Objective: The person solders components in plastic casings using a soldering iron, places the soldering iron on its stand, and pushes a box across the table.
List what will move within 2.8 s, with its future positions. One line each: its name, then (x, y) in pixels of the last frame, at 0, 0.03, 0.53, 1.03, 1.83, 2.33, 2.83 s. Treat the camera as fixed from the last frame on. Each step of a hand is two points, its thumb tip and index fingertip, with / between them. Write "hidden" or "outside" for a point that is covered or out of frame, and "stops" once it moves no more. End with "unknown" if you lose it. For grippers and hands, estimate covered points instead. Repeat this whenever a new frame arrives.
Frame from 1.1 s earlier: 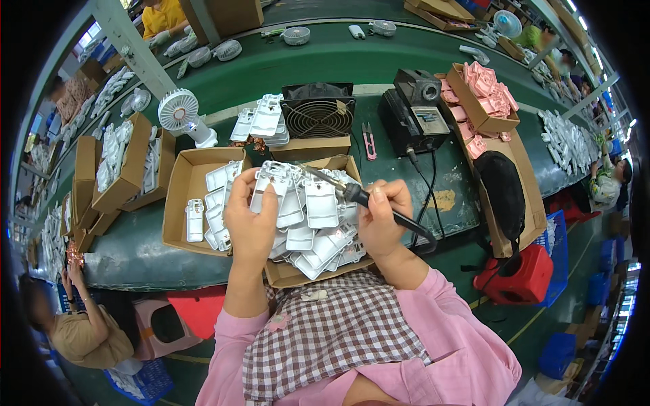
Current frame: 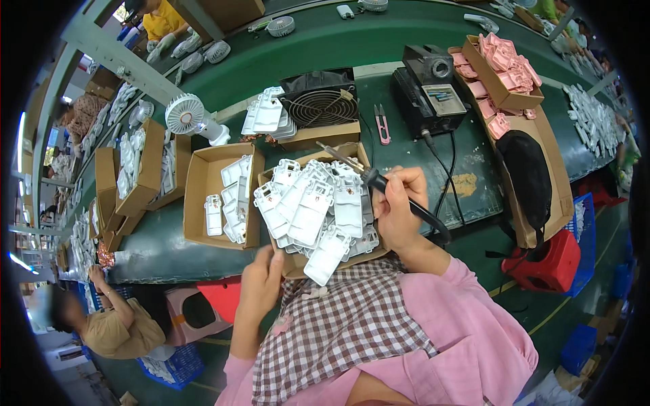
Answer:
black-handled soldering iron: (382, 185) (382, 184) (443, 149) (482, 102) (445, 73) stops
cardboard box heaped with white casings: (319, 213) (318, 213) (321, 215) (293, 226) (274, 21) (275, 47) (248, 42)
left hand: (280, 255)/(275, 252) (281, 255)/(277, 252) (275, 252)/(276, 251) (230, 270)/(238, 267) (242, 51)/(248, 56) (257, 69)/(263, 70) (223, 127)/(221, 127)
right hand: (391, 178)/(392, 179) (391, 179)/(393, 180) (455, 142)/(457, 152) (480, 97)/(482, 101) (426, 91)/(432, 85) (322, 56)/(319, 55) (311, 34)/(309, 35)

